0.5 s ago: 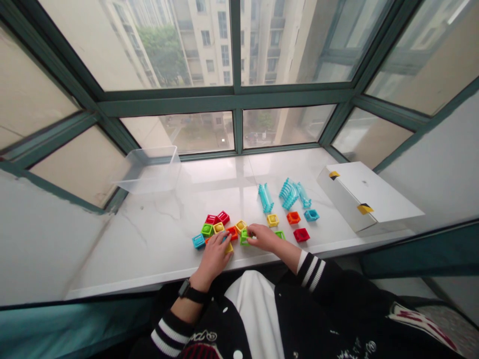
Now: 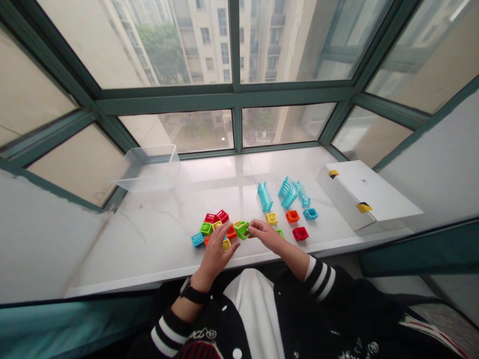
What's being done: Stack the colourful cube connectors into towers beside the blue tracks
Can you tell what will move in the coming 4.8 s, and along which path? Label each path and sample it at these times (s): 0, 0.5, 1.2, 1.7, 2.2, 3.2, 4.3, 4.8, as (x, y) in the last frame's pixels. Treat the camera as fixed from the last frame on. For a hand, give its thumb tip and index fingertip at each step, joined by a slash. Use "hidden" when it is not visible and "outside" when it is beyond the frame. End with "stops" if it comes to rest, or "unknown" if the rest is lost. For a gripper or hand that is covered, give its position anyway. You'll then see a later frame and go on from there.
green cube connector: (241, 229) (242, 230) (269, 225) (287, 229) (279, 234) stops
yellow cube connector: (239, 227) (239, 227) (239, 227) (239, 227) (239, 227) (239, 227) (239, 229) (245, 234)
left hand: (236, 242)/(233, 224) (242, 242)/(239, 227) (263, 242)/(259, 223) (276, 247)/(273, 231) (273, 245)/(274, 233) (273, 245)/(275, 233) (229, 242)/(229, 229) (233, 241)/(234, 232)
right hand: (247, 229)/(249, 232) (244, 236)/(244, 221) (272, 235)/(267, 217) (287, 237)/(284, 221) (284, 240)/(279, 226) (283, 241)/(278, 227) (245, 235)/(236, 223) (250, 238)/(244, 233)

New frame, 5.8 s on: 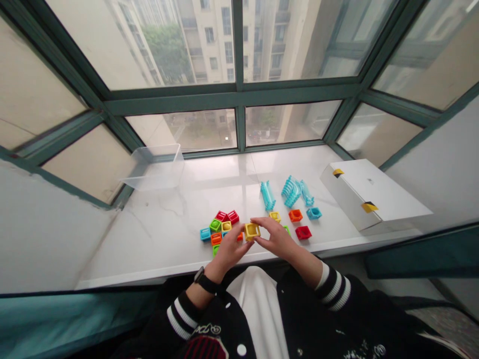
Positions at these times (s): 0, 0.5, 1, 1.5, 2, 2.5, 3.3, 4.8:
yellow cube connector: (252, 230) (253, 231) (275, 219) (286, 209) (276, 212) stops
left hand: (252, 241)/(249, 227) (253, 240)/(250, 225) (269, 232)/(266, 218) (274, 226)/(269, 211) (272, 223)/(272, 214) (273, 223)/(272, 214) (270, 223)/(269, 213) (232, 244)/(233, 229)
right hand: (256, 236)/(250, 220) (260, 235)/(252, 219) (280, 226)/(275, 211) (289, 217)/(287, 204) (281, 218)/(276, 207) (281, 219)/(276, 211) (281, 220)/(277, 212) (247, 239)/(239, 229)

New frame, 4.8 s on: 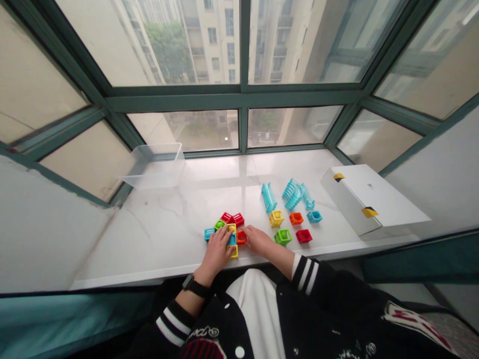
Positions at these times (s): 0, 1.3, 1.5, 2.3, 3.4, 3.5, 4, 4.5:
orange cube connector: (241, 237) (245, 232) (245, 235) (266, 230) (296, 216) stops
left hand: (231, 246)/(233, 230) (236, 230)/(240, 225) (241, 236)/(240, 225) (264, 240)/(259, 223) (238, 236)/(236, 231) stops
right hand: (247, 241)/(239, 231) (250, 243)/(253, 227) (251, 238)/(251, 224) (269, 235)/(263, 219) (302, 220)/(293, 208) (301, 220)/(293, 207) (294, 222)/(294, 209) (295, 221)/(295, 208)

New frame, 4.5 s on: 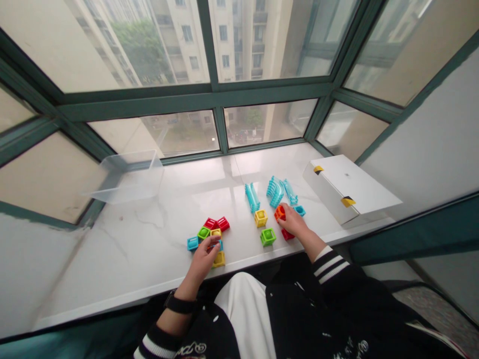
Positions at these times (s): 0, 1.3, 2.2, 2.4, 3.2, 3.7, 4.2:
blue cube connector: (193, 243) (193, 243) (193, 243) (193, 243) (193, 245) (196, 245) (206, 252)
left hand: (221, 244)/(220, 239) (208, 246)/(209, 241) (208, 245)/(208, 241) (207, 246)/(208, 241) (193, 249)/(196, 242) (195, 251)/(198, 238) (207, 258)/(210, 243)
right hand: (280, 219)/(279, 205) (281, 218)/(281, 204) (280, 218)/(282, 204) (280, 218)/(281, 203) (253, 230)/(246, 224) (221, 271)/(208, 253) (224, 262)/(215, 241)

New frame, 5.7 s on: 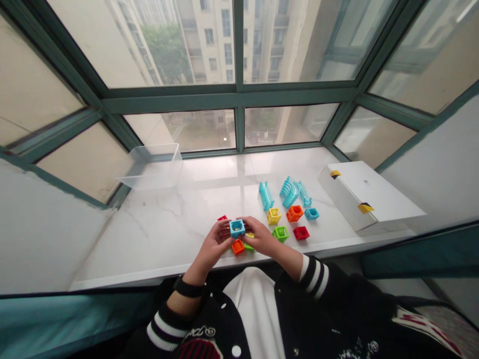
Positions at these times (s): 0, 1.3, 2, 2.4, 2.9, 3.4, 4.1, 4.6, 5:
blue cube connector: (237, 228) (323, 207) (315, 210) stops
red cube connector: (229, 218) (229, 218) (229, 218) (229, 218) (229, 218) (229, 218) (212, 230) (209, 235) (209, 235)
cluster of colourful cube connectors: (240, 241) (240, 241) (240, 241) (240, 241) (240, 241) (240, 241) (240, 241) (232, 235) (232, 235)
left hand: (234, 238)/(231, 223) (237, 249)/(239, 231) (238, 251)/(239, 231) (238, 250)/(239, 231) (238, 251)/(239, 231) (240, 253)/(241, 232) (223, 234)/(224, 224) (217, 241)/(219, 228) (218, 241)/(217, 230)
right hand: (238, 238)/(235, 221) (317, 210)/(324, 201) (308, 214)/(312, 208) (307, 215)/(311, 209) (307, 214)/(311, 210) (307, 216)/(314, 210) (269, 223)/(263, 217) (239, 255)/(229, 238) (237, 262)/(226, 244)

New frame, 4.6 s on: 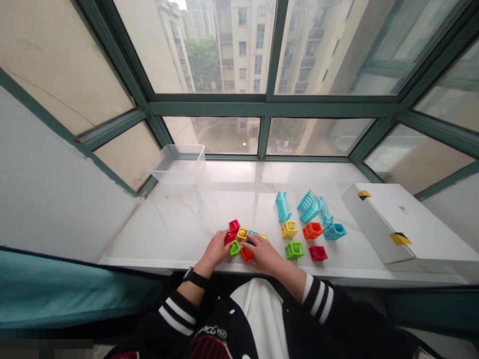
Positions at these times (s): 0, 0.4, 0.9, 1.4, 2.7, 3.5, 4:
red cube connector: (229, 238) (229, 237) (228, 238) (228, 237) (222, 237) (244, 235) (250, 231)
left hand: (229, 244)/(232, 231) (230, 244)/(230, 233) (227, 239)/(229, 229) (229, 238)/(231, 231) (222, 238)/(225, 231) (237, 232)/(241, 226) (245, 235)/(244, 226)
right hand: (249, 263)/(241, 244) (246, 269)/(237, 249) (248, 267)/(239, 249) (248, 267)/(239, 249) (249, 267)/(240, 248) (245, 243)/(246, 227) (256, 235)/(253, 228)

